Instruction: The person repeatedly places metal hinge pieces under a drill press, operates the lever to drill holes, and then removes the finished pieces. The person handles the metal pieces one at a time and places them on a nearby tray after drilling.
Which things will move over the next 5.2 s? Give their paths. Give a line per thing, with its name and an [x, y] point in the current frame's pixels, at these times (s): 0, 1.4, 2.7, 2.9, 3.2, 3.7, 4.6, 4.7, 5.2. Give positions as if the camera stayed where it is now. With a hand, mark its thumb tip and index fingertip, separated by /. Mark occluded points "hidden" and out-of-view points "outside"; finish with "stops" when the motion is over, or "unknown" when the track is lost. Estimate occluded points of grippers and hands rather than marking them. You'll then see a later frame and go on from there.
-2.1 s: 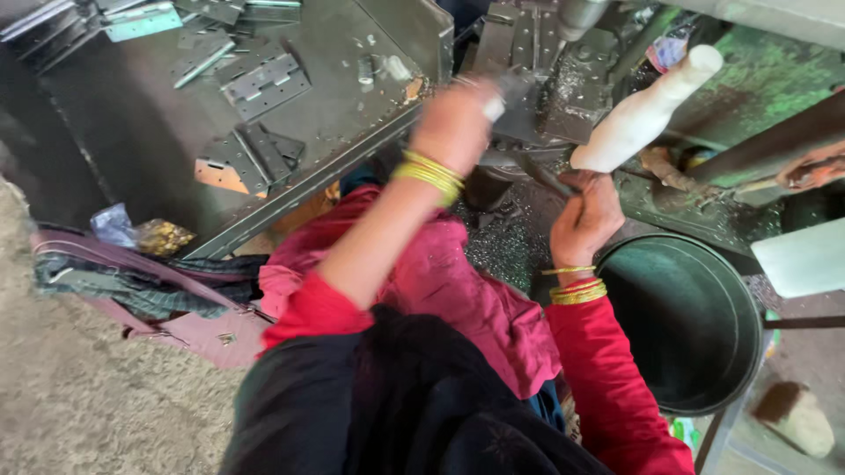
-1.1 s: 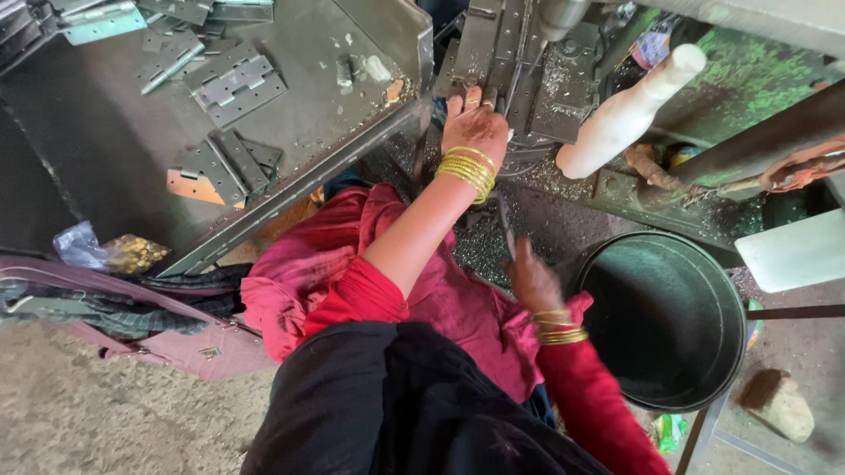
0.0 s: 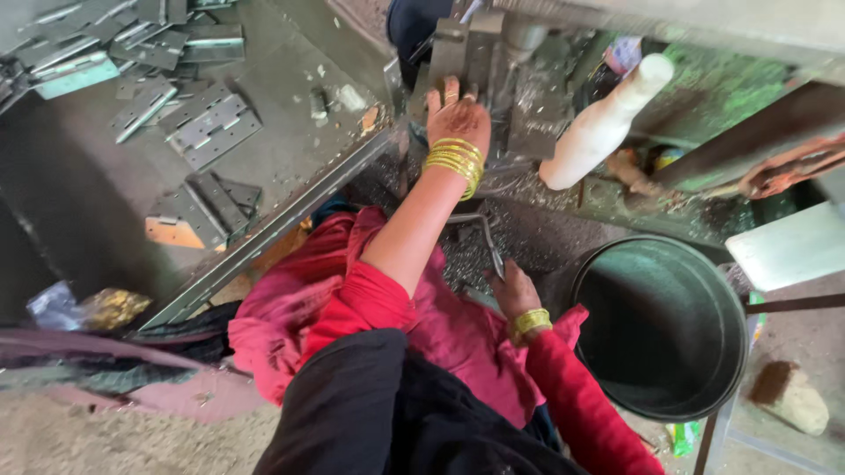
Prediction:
bent metal drill press lever: [491, 245] [503, 211] [494, 243] [489, 249] [487, 248] [518, 220] [527, 222] [529, 224] [508, 213]
steel butt hinge: [481, 79] [466, 121] [481, 84] [479, 78] [478, 54] hidden hidden hidden hidden
steel butt hinge: [213, 128] [213, 128] [213, 128] [213, 128] [213, 128] [213, 128] [236, 107] [236, 111] [257, 181]
left hand: [477, 118]/[476, 114] [471, 162]/[473, 163] [475, 118]/[471, 118] [474, 116]/[470, 113] [475, 93]/[466, 91] [413, 176]/[415, 158] [245, 125]/[199, 88] [244, 134]/[196, 97] [258, 205]/[231, 182]
right hand: [484, 271]/[501, 270] [502, 217]/[515, 201] [490, 265]/[504, 262] [485, 270]/[499, 271] [486, 268]/[501, 266] [545, 233]/[548, 207] [556, 208]/[563, 206] [554, 209]/[563, 206] [531, 201]/[539, 193]

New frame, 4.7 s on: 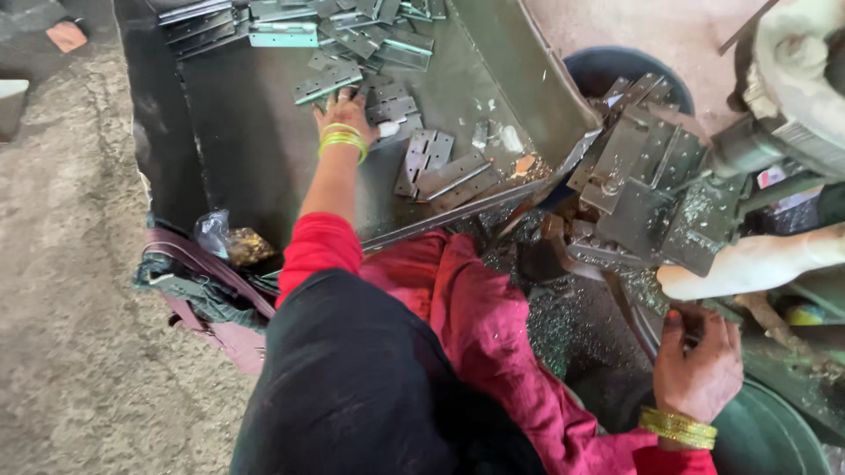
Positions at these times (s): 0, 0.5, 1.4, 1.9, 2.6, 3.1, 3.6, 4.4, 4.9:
bent metal drill press lever: [636, 319] [619, 301] [617, 298] [614, 293] [606, 294] [582, 311] [588, 311] [579, 313] [586, 312]
steel butt hinge: [391, 108] [382, 177] [384, 165] [356, 164] [630, 201] [638, 200] [644, 188] [650, 164] [657, 147]
left hand: [387, 129]/[362, 84] [371, 195]/[357, 166] [377, 199]/[356, 176] [349, 165]/[350, 151] [595, 244]/[603, 218] [608, 227]/[599, 218] [610, 199]/[599, 195] [610, 213]/[617, 191] [618, 195]/[614, 183]
right hand: [672, 317]/[681, 317] [650, 299]/[661, 295] [642, 297]/[651, 291] [636, 295]/[644, 291] [604, 311]/[620, 296] [572, 329]/[585, 337] [581, 330]/[594, 334] [567, 334]/[585, 341] [582, 332]/[602, 327]

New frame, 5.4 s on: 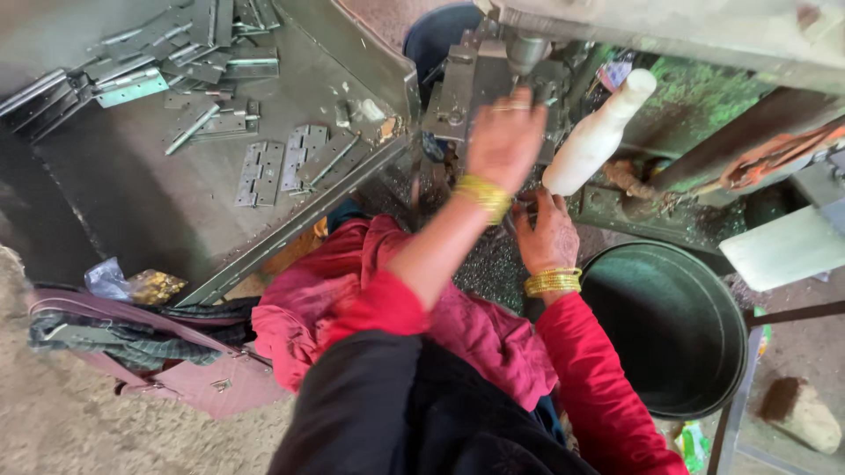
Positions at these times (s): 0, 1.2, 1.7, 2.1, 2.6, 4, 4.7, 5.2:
bent metal drill press lever: [520, 205] [499, 254] [502, 254] [500, 256] [504, 256] [509, 208] [507, 254] [505, 252]
steel butt hinge: [518, 106] [487, 123] [492, 110] [492, 99] [493, 79] hidden hidden hidden
steel butt hinge: [334, 160] [334, 160] [334, 160] [334, 160] [334, 160] [446, 146] [491, 114] [490, 104]
left hand: [526, 120]/[514, 111] [476, 162]/[474, 160] [489, 146]/[483, 150] [488, 140]/[482, 140] [488, 114]/[476, 105] [426, 145]/[429, 119] [489, 154]/[487, 153] [494, 141]/[490, 139]
right hand: [519, 209]/[528, 199] [492, 270]/[506, 268] [497, 272]/[510, 273] [491, 275]/[505, 278] [498, 276]/[512, 276] [528, 195]/[538, 189] [501, 270]/[513, 270] [498, 268]/[514, 271]

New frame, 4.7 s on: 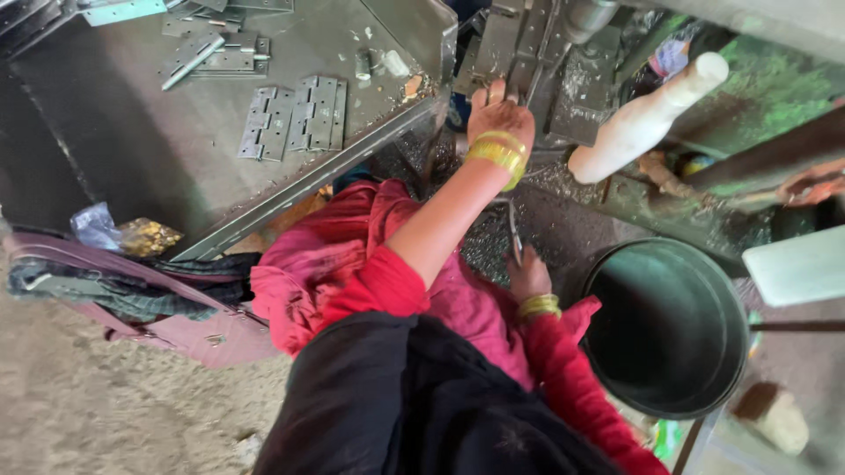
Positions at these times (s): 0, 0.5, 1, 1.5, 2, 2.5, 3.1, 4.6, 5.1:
bent metal drill press lever: [515, 235] [514, 232] [516, 232] [515, 236] [532, 196] [535, 204] [523, 220] [523, 214] [537, 194]
steel butt hinge: [528, 84] [526, 72] [532, 59] [535, 35] [514, 123] [519, 113] [528, 80] hidden hidden
steel butt hinge: [318, 113] [318, 113] [318, 113] [318, 113] [318, 113] [318, 113] [318, 113] [318, 113] [328, 91]
left hand: [516, 128]/[513, 126] [521, 113]/[517, 111] [524, 102]/[520, 93] [527, 94]/[526, 76] [511, 146]/[531, 131] [514, 120]/[511, 118] [515, 119]/[513, 114] [444, 97]/[449, 87] [346, 111]/[326, 101]
right hand: [507, 250]/[519, 251] [505, 248]/[520, 252] [509, 253]/[523, 255] [510, 260]/[524, 257] [550, 185]/[577, 161] [555, 194]/[580, 174] [516, 237]/[537, 236] [532, 230]/[546, 218] [565, 167]/[578, 163]

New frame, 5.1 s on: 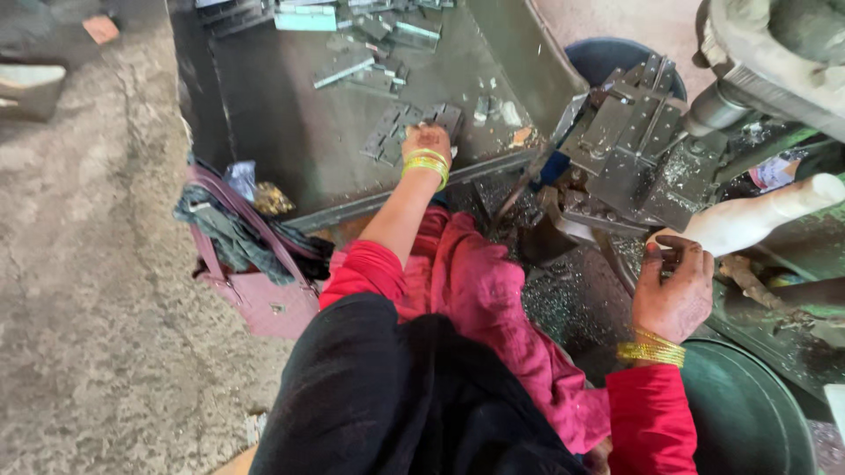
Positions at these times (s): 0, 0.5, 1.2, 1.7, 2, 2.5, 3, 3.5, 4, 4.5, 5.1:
bent metal drill press lever: [615, 261] [615, 263] [608, 259] [608, 260] [606, 257] [588, 268] [582, 284] [576, 288] [568, 297] [566, 296] [612, 265]
steel butt hinge: [441, 123] [441, 123] [434, 136] [427, 118] [539, 150] [609, 177] [614, 170] [631, 149] [638, 140] [642, 119] [629, 185]
left hand: [450, 143]/[435, 131] [442, 123]/[438, 127] [427, 143]/[411, 139] [432, 135]/[407, 128] [518, 148]/[518, 134] [591, 211]/[596, 194] [587, 200]/[586, 200] [601, 182]/[595, 185] [617, 175]/[611, 173] [624, 159]/[618, 149] [607, 202]/[633, 188]
right hand: [650, 244]/[664, 243] [646, 248]/[659, 244] [635, 251]/[648, 246] [633, 246]/[644, 242] [631, 251]/[643, 247] [590, 282]/[609, 278] [568, 303]/[580, 311] [566, 304]/[580, 314] [560, 305]/[573, 316] [554, 310]/[568, 321] [652, 247]/[672, 240]

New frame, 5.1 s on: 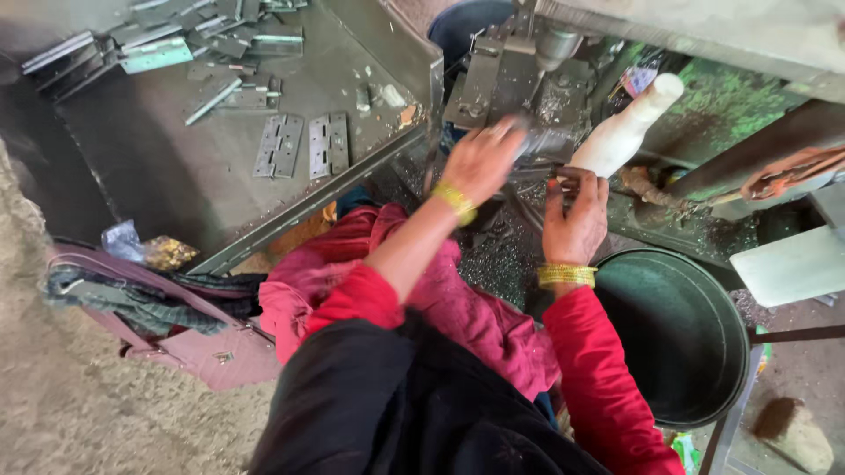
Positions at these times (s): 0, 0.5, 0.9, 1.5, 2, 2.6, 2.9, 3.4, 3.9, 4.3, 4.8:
bent metal drill press lever: [526, 211] [524, 214] [508, 254] [510, 251] [511, 253] [516, 248] [510, 255] [526, 217] [522, 205] stops
steel butt hinge: [522, 132] [506, 147] [513, 114] [514, 104] [516, 101] [520, 83] [519, 61] hidden hidden hidden hidden
steel butt hinge: [329, 144] [329, 144] [329, 144] [329, 144] [329, 144] [329, 144] [329, 144] [336, 132] [337, 127] [319, 129] [349, 150]
left hand: [507, 154]/[525, 134] [503, 166]/[494, 163] [503, 137]/[502, 133] [505, 139]/[502, 136] [507, 140]/[500, 139] [505, 118]/[504, 95] [515, 117]/[509, 107] [364, 145]/[354, 138] [344, 138]/[345, 142] [310, 129]/[306, 125] [357, 166]/[351, 146]
right hand: [553, 183]/[568, 172] [542, 196]/[556, 183] [502, 266]/[512, 264] [502, 269]/[516, 269] [504, 266]/[521, 264] [513, 268]/[524, 269] [505, 270]/[522, 267] [544, 225]/[560, 211] [545, 207]/[551, 199] [532, 209]/[543, 205] [533, 210]/[541, 207]

